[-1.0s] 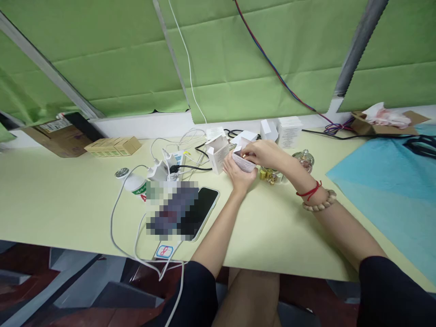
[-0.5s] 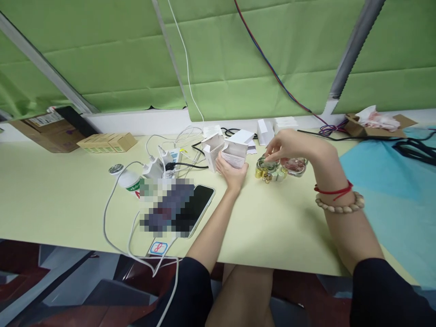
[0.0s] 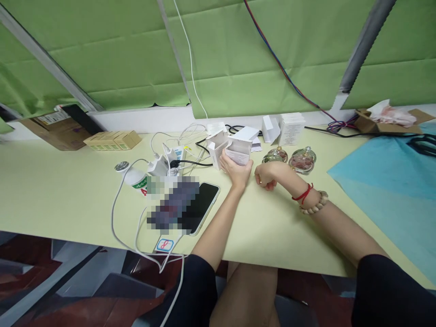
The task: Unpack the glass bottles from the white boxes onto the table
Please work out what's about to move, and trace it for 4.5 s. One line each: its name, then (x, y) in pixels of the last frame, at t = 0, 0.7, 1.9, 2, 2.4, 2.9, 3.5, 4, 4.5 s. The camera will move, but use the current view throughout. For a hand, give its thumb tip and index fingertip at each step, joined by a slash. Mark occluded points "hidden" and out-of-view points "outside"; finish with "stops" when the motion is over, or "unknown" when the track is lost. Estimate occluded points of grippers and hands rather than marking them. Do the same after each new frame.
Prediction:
white paper box: (239, 152) (239, 152) (237, 151) (237, 151) (251, 159) (252, 159) (253, 159) (255, 157) (252, 152)
left hand: (248, 162)/(226, 148) (247, 160)/(226, 148) (246, 159)/(224, 147) (247, 159)/(224, 147) (259, 165)/(241, 147) (263, 167)/(247, 147) (266, 162)/(246, 145) (266, 160)/(249, 142) (256, 159)/(243, 142)
right hand: (265, 187)/(260, 186) (264, 182)/(258, 180) (269, 179)/(262, 179) unknown

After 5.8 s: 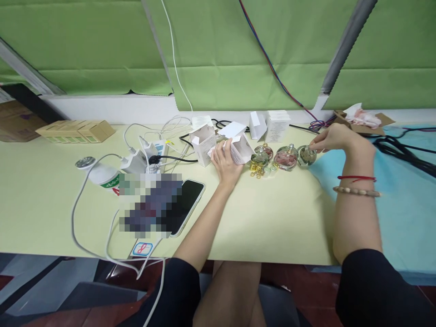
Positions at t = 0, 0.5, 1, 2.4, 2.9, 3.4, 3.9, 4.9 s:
white paper box: (240, 150) (234, 152) (233, 156) (228, 149) (232, 158) (234, 158) (230, 155) (222, 147)
round glass bottle: (307, 154) (298, 152) stops
white cardboard insert: hidden (235, 149) (235, 153) (290, 97) (265, 123) (251, 129) (236, 135) (240, 145)
left hand: (245, 157)/(231, 140) (245, 157)/(222, 141) (245, 159)/(224, 143) (241, 154)/(218, 140) (236, 153)/(225, 144) (238, 154)/(223, 142) (239, 154)/(218, 143) (235, 149)/(206, 142)
right hand: (311, 148)/(312, 149) (304, 133)/(302, 133) (244, 151)/(238, 153) (313, 92)/(312, 92) (276, 124)/(283, 111) unknown

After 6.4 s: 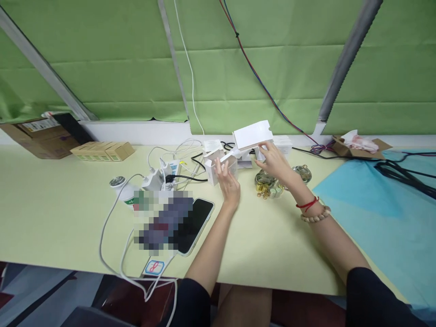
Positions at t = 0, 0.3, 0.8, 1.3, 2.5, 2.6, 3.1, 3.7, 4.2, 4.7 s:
white cardboard insert: (253, 135) (242, 140) (245, 149) stops
white paper box: (283, 148) (283, 148) (278, 152) (281, 150) (275, 229) (276, 228) (282, 237) (296, 256) (301, 270) (288, 248)
left hand: (229, 174)/(228, 162) (238, 178)/(244, 169) (246, 180)/(251, 184) (246, 180)/(251, 184) (273, 221)/(262, 189) (274, 220)/(259, 188) (275, 218)/(260, 193) (281, 222)/(267, 199) (282, 224)/(278, 200) (271, 214)/(271, 195)
right hand: (256, 160)/(255, 152) (246, 161)/(245, 155) (280, 155)/(277, 141) (287, 153)/(283, 147) (278, 207)/(274, 193) (278, 207)/(273, 194) (278, 209)/(278, 199) (283, 214)/(283, 204) (273, 218)/(271, 204) (274, 213)/(270, 209)

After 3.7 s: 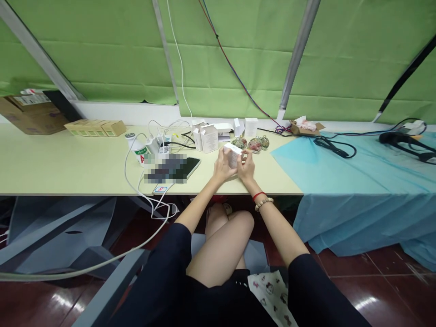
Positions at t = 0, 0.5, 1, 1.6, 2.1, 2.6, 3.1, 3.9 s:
left hand: (240, 165)/(231, 150) (240, 166)/(236, 148) (235, 161)/(234, 149) (234, 161)/(233, 150) (232, 162)/(233, 150) stops
right hand: (239, 156)/(241, 153) (234, 161)/(235, 156) (236, 161)/(235, 161) (243, 160)/(237, 159) (234, 164)/(231, 162) (231, 164)/(232, 162) (232, 164)/(229, 161) (232, 164)/(232, 159)

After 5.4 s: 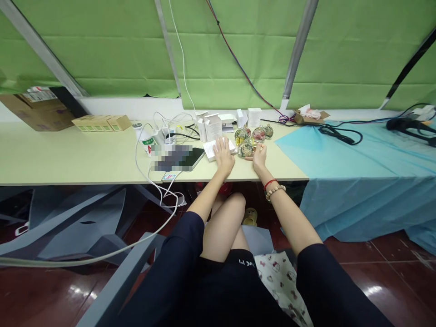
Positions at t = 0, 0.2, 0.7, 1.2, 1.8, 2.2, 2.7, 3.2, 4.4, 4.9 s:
round glass bottle: (247, 150) (246, 149) (244, 150) (245, 148) (245, 148) (245, 149) (240, 146) (234, 146) (233, 150) (235, 149)
left hand: (232, 155)/(229, 136) (243, 156)/(241, 139) (241, 154)/(242, 146) (244, 153)/(243, 145) (244, 152)/(244, 145) (245, 152)/(244, 145) (242, 151)/(240, 144) (235, 150)/(233, 142) (234, 155)/(233, 145) (235, 156)/(235, 144)
right hand: (259, 143)/(257, 144) (255, 141)/(255, 143) (248, 144)/(250, 143) (251, 142)/(251, 142) (253, 142)/(255, 142) (251, 143)/(257, 141) (247, 141)/(251, 140) (243, 137)/(243, 139) (226, 133)/(226, 133) unknown

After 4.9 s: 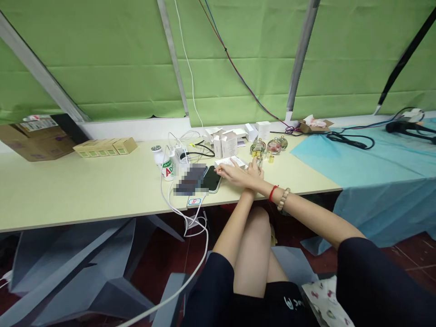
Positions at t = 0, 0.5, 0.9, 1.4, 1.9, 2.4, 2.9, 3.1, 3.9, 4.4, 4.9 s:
round glass bottle: (258, 162) (258, 163) (258, 163) (258, 164) (259, 158) (264, 163) (259, 171) (258, 169) (262, 163) (262, 162) (293, 155)

